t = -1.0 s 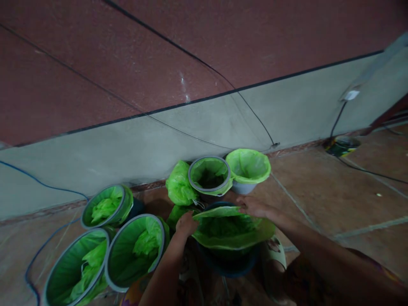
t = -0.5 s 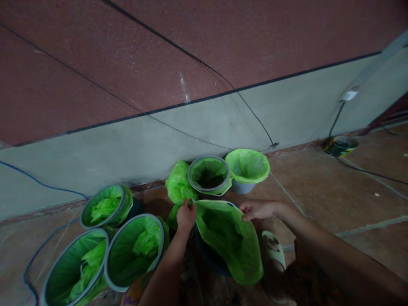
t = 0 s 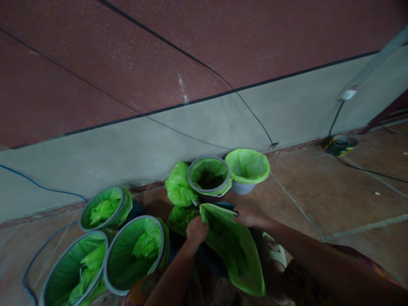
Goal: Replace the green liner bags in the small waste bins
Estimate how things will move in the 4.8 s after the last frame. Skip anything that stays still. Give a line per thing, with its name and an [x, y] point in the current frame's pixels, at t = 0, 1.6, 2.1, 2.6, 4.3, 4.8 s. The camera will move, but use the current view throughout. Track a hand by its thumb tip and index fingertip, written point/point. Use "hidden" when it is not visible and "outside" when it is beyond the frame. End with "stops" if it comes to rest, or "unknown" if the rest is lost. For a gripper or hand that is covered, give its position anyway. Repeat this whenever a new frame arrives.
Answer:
green drawstring liner bag: [232, 245] [233, 247] [233, 245] [226, 238] [232, 251] [226, 242]
left hand: [205, 224]/[204, 224] [197, 212]/[193, 208] [198, 231]/[199, 229] [202, 206]/[205, 201] [242, 222]/[244, 230] [226, 207]/[228, 211]

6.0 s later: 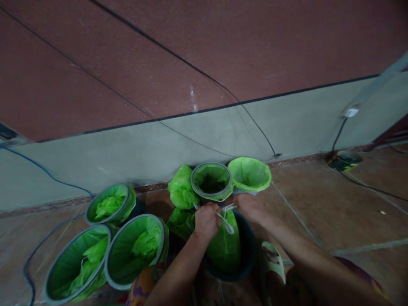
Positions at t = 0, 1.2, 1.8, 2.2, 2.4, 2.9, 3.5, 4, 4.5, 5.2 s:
left hand: [219, 211]/[220, 217] [204, 190]/[215, 200] unknown
right hand: [235, 206]/[235, 209] [229, 206]/[234, 211] [221, 202]/[222, 209] [227, 195]/[226, 199] [229, 189]/[225, 191] [229, 188]/[229, 193] [221, 204]/[226, 212] [224, 209]/[231, 216] [220, 207]/[221, 212] [231, 209]/[232, 213]

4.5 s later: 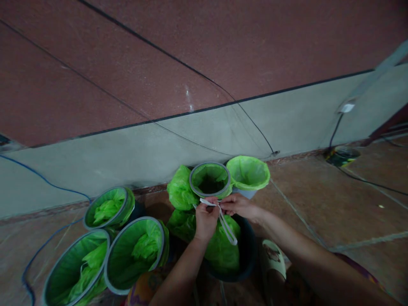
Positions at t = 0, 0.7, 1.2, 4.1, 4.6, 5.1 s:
green drawstring liner bag: [223, 245] [222, 243] [229, 250] [152, 197] stops
empty green liner bag: [181, 224] [181, 224] [181, 224] [169, 225] [159, 221] [139, 220]
right hand: [218, 208]/[220, 212] [230, 209]/[232, 213] [227, 217]/[228, 222] [176, 227]/[177, 232] [171, 202]/[174, 203] [163, 206]/[171, 188]

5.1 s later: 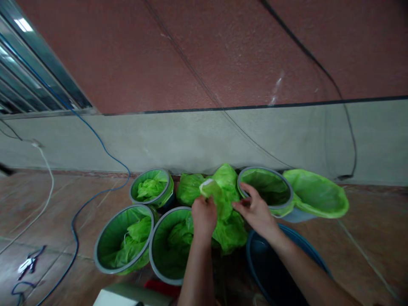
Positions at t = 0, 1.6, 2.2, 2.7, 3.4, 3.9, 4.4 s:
empty green liner bag: [223, 214] [215, 207] [291, 227] [286, 254] outside outside outside
left hand: [212, 196]/[216, 203] [200, 193]/[200, 195] [206, 242]/[210, 240] outside outside [270, 257]/[274, 247] outside
right hand: [231, 203]/[238, 184] [234, 201]/[220, 208] outside outside unknown

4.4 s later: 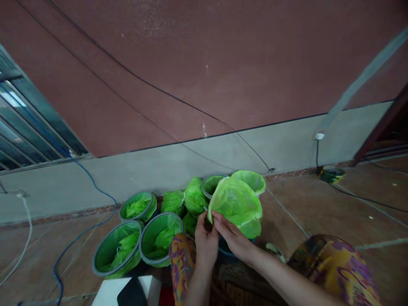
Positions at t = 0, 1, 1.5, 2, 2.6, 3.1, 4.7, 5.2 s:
empty green liner bag: [236, 207] [218, 217] [222, 201] [225, 199] [237, 235] [231, 247] [181, 254] [238, 222]
left hand: [220, 222]/[214, 212] [178, 217]/[183, 209] [169, 209]/[171, 201] [168, 216]/[166, 209] [197, 214]/[207, 221] [208, 233]/[208, 234] [136, 285]/[137, 279] [182, 217]/[176, 203]
right hand: [215, 218]/[208, 210] [259, 205]/[248, 199] [272, 192]/[266, 187] [281, 253]/[261, 231] [215, 275]/[198, 266] [197, 285]/[191, 282] [210, 219]/[205, 216] [296, 207]/[298, 186]

